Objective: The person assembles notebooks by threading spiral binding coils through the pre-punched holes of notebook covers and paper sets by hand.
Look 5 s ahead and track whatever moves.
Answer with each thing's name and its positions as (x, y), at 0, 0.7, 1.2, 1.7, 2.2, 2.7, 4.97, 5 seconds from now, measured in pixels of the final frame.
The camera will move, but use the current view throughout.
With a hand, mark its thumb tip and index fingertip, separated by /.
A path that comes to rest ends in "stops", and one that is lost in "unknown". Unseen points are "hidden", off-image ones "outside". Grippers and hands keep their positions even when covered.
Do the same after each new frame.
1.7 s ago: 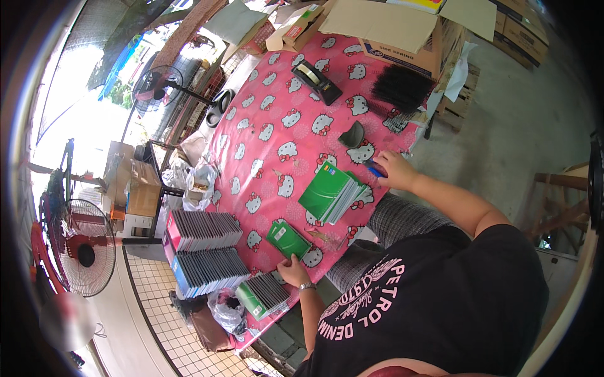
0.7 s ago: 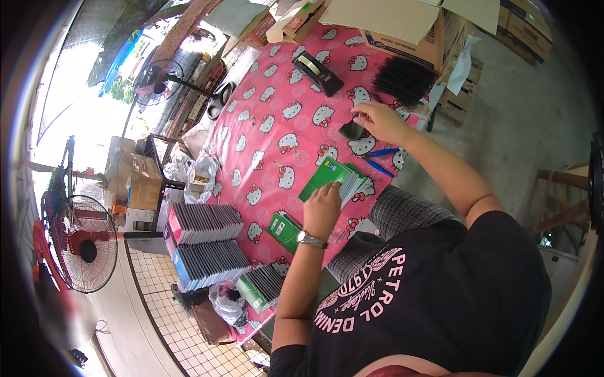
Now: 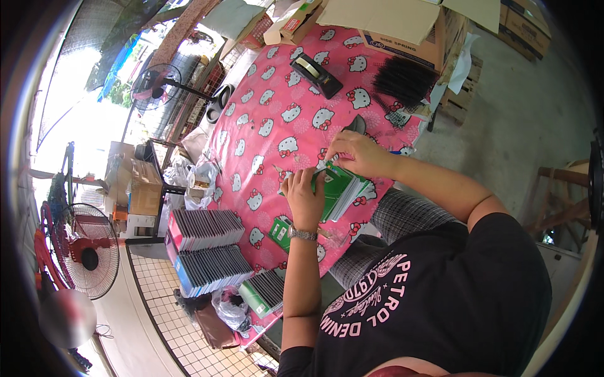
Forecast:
blue-handled pliers: (396, 153) (396, 153) (396, 153) (396, 153) (396, 153) (396, 153) (317, 208) (317, 208)
dark curved rubber pad: (356, 125) (356, 125) (346, 133) (335, 165) (337, 154) (325, 157) (350, 123) (350, 123)
black spiral coil: (323, 167) (334, 177) (328, 175) (334, 179) (328, 175) (320, 175) (314, 167) (314, 167)
left hand: (320, 175)/(315, 170) (333, 183)/(327, 171) (328, 183)/(318, 175) (336, 185)/(321, 179) (324, 186)/(313, 180) (309, 188)/(302, 183) (306, 192)/(303, 189) (306, 192)/(304, 190)
right hand: (337, 164)/(332, 158) (340, 179)/(331, 164) (343, 144)/(343, 127) (352, 167)/(338, 162) (356, 159)/(343, 158) (343, 159)/(332, 157) (333, 209)/(319, 188) (333, 209)/(319, 189)

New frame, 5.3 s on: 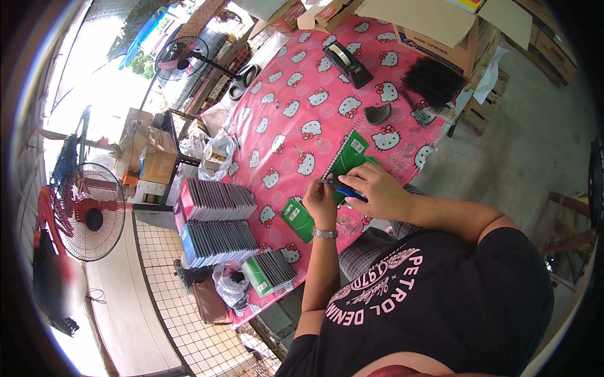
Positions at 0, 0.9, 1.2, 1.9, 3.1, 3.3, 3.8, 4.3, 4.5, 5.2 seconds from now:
blue-handled pliers: (347, 191) (399, 157) stops
dark curved rubber pad: (377, 114) (377, 114) (377, 114) (377, 114) (369, 116) (347, 123) (361, 146) (346, 143) (341, 145) (360, 116)
green notebook: (347, 160) (294, 215) stops
black spiral coil: hidden hidden (410, 101) (346, 153) (343, 165) (345, 168) (353, 163) (340, 162) stops
left hand: (329, 180)/(326, 178) (316, 185)/(307, 175) (358, 187)/(357, 175) (339, 163)/(335, 157) (348, 169)/(341, 162) (348, 172)/(337, 164) (355, 169)/(342, 161) (326, 172)/(320, 164) stops
right hand: (352, 199)/(343, 179) (407, 102)/(410, 99) (410, 97)/(408, 94) (361, 152)/(355, 145) (366, 124)/(370, 106) (357, 132)/(350, 124) (374, 150)/(363, 144) (359, 148)/(351, 144) (354, 149)/(347, 146) (365, 130)/(361, 120)

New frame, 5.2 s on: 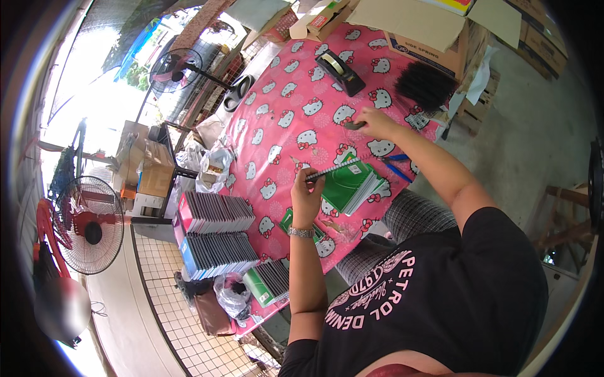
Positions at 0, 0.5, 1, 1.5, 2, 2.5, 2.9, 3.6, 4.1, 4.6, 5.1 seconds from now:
blue-handled pliers: (394, 164) (388, 175) (339, 202) (385, 159) (408, 170) stops
dark curved rubber pad: (354, 125) (370, 128) (370, 128) (370, 128) (370, 128) (370, 128) (370, 128) (370, 128) (370, 128) (346, 165) (349, 157)
green notebook: (340, 177) (341, 179) (341, 172) (294, 228) stops
black spiral coil: hidden hidden hidden hidden (393, 109) (345, 158) (346, 170) (347, 169) (349, 173) (346, 177) (345, 172)
left hand: (321, 178)/(315, 172) (319, 182)/(315, 175) (323, 190)/(319, 180) (289, 238)/(285, 242) (351, 192)/(343, 185) (332, 182)/(332, 172) (341, 178)/(335, 172) (342, 177)/(336, 171) (349, 179)/(343, 171) (348, 181)/(336, 173) (342, 179)/(332, 173)
right hand: (359, 138)/(354, 128) (388, 188)/(387, 162) (348, 209)/(339, 187) (384, 172)/(383, 155) (392, 114)/(393, 112) (362, 157)/(353, 152) (365, 158)/(350, 161) (365, 166)/(351, 164) (355, 160)/(349, 153) (353, 162)/(342, 160) (354, 163)/(346, 162)

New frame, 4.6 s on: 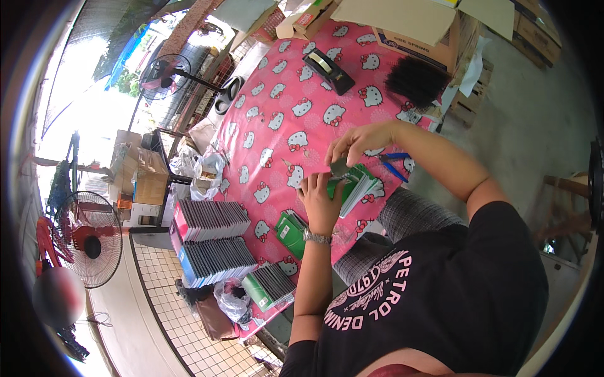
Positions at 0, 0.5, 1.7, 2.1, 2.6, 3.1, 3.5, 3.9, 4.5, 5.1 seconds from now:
blue-handled pliers: (391, 163) (391, 163) (391, 163) (391, 163) (391, 163) (331, 200) (359, 171) (404, 157) stops
dark curved rubber pad: (340, 165) (342, 157) (351, 131) (320, 153) (362, 127) stops
green notebook: (335, 187) (334, 182) (331, 181) (333, 180) (334, 170) (333, 171) (289, 203) (292, 234) stops
black spiral coil: (340, 177) (339, 172) (328, 170) (332, 170) (332, 157) (329, 160) hidden hidden hidden hidden
black spiral coil: hidden hidden hidden hidden hidden hidden hidden (404, 109) (364, 164) (362, 166)
left hand: (342, 180)/(329, 173) (336, 179)/(326, 173) (318, 179)/(311, 175) (323, 178)/(314, 172) (316, 176)/(315, 175) (319, 186)/(317, 182) (281, 212)/(277, 205) (293, 197)/(286, 192) (329, 166)/(333, 172) (330, 168)/(335, 172)
right hand: (346, 162)/(335, 160) (348, 163)/(340, 162) (348, 139)/(347, 132) (323, 157)/(319, 161) (390, 172)/(389, 148) (340, 202)/(331, 179) (364, 177)/(360, 159) (401, 113)/(403, 107) (371, 172)/(364, 158) (366, 178)/(354, 163)

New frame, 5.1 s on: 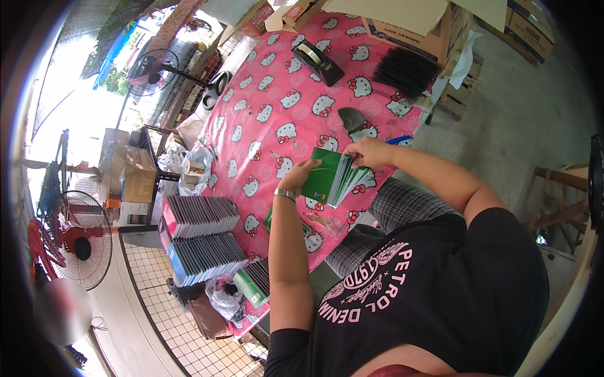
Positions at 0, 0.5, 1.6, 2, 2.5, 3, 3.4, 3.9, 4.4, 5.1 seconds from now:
dark curved rubber pad: (351, 119) (351, 119) (351, 119) (351, 119) (351, 119) (351, 119) (345, 115) (341, 150) (335, 147) (321, 154)
green notebook: (321, 175) (299, 170) (327, 175) (324, 177) (326, 175) stops
black spiral coil: (351, 157) (345, 172) (332, 159) (329, 165) (332, 167) (334, 167) (334, 170) (335, 168) (328, 168) (325, 168)
left hand: (319, 160)/(324, 165) (283, 176)/(288, 172) (326, 173)/(322, 165) (331, 173)/(321, 170) (335, 174)/(326, 166) (334, 177)/(323, 167) (333, 175)/(326, 167) (336, 175)/(324, 169) (318, 178)/(309, 173) (316, 179)/(307, 170)
right hand: (355, 170)/(343, 155) (336, 170)/(342, 150) (344, 158)/(335, 150) (344, 163)/(334, 161) (343, 171)/(330, 155) (345, 173)/(333, 165) (342, 131)/(337, 125) (348, 155)/(334, 158) (338, 151)/(325, 151) (329, 158)/(320, 160)

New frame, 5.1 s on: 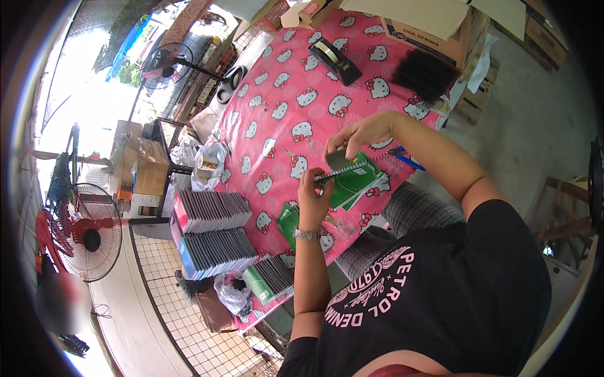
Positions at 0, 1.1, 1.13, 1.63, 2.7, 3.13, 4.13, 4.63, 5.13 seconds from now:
blue-handled pliers: (404, 156) (342, 203) (342, 203) (392, 151) (400, 159) stops
dark curved rubber pad: (338, 158) (378, 125) (378, 125) (378, 125) (378, 125) (378, 125) (371, 129) (356, 156) (353, 155)
green notebook: (343, 179) (344, 168) (344, 168) (291, 224) (295, 231) stops
black spiral coil: (341, 171) (339, 155) (339, 155) hidden hidden hidden hidden hidden hidden
black spiral coil: hidden hidden hidden hidden (348, 162) (348, 169) (351, 175) (345, 176) (345, 174)
left hand: (331, 181)/(322, 171) (327, 184)/(324, 179) (326, 185)/(323, 180) (288, 235)/(285, 237) (341, 174)/(337, 166) (345, 177)/(340, 169) (350, 182)/(338, 175) (344, 181)/(332, 176) (346, 181)/(332, 175)
right hand: (345, 162)/(335, 162) (355, 206)/(343, 182) (354, 205)/(342, 181) (390, 164)/(390, 149) (366, 159)/(356, 153) (368, 165)/(354, 162) (382, 150)/(364, 135) (357, 157)/(345, 156) (354, 168)/(345, 164)

